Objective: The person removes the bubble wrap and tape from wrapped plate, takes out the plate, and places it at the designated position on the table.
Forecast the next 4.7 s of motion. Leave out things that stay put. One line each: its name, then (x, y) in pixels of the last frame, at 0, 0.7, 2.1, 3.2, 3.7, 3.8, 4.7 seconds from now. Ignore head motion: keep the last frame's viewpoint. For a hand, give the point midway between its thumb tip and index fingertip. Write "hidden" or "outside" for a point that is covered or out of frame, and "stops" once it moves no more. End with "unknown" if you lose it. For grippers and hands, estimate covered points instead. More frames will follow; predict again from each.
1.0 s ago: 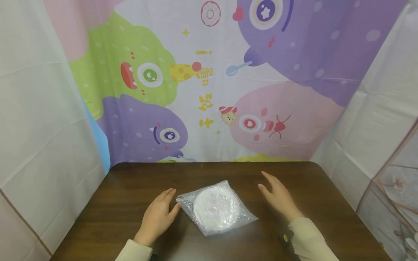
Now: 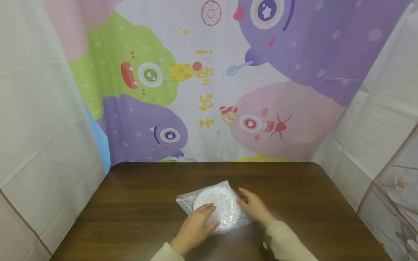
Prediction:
left hand: (215, 210) (219, 216) (222, 221) (219, 224) (218, 222) (218, 221) (217, 218)

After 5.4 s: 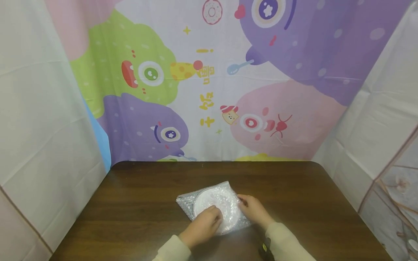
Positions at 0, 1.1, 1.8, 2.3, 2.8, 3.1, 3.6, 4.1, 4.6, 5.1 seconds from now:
clear bubble wrap sheet: (217, 206) (218, 207) (217, 207) (217, 203) (215, 200) (215, 199) stops
left hand: (218, 216) (214, 208) (211, 189) (203, 175) (198, 176) (200, 182) (199, 187) (198, 185) (198, 192) (199, 205)

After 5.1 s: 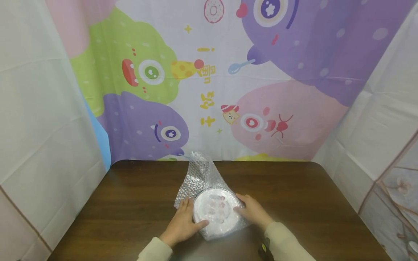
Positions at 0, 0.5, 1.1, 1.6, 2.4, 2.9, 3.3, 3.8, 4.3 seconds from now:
right hand: (232, 197) (232, 197) (231, 191) (227, 199) (235, 190) (242, 185) (246, 183) stops

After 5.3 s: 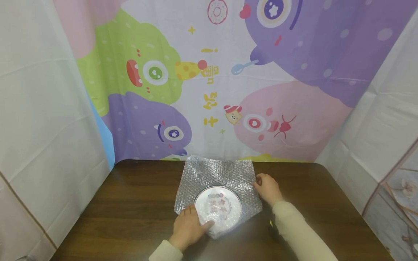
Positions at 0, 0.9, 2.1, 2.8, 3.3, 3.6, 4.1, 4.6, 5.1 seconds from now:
right hand: (251, 178) (231, 196) (230, 197) (230, 196) (225, 192) (221, 190) (226, 186) (233, 188) (242, 194)

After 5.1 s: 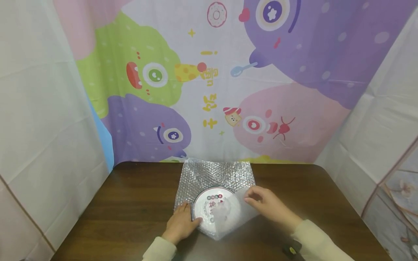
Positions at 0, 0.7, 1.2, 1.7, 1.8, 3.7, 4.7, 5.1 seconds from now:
right hand: (241, 196) (251, 210) (258, 229) (263, 244) (263, 248) (245, 188) (241, 201) unknown

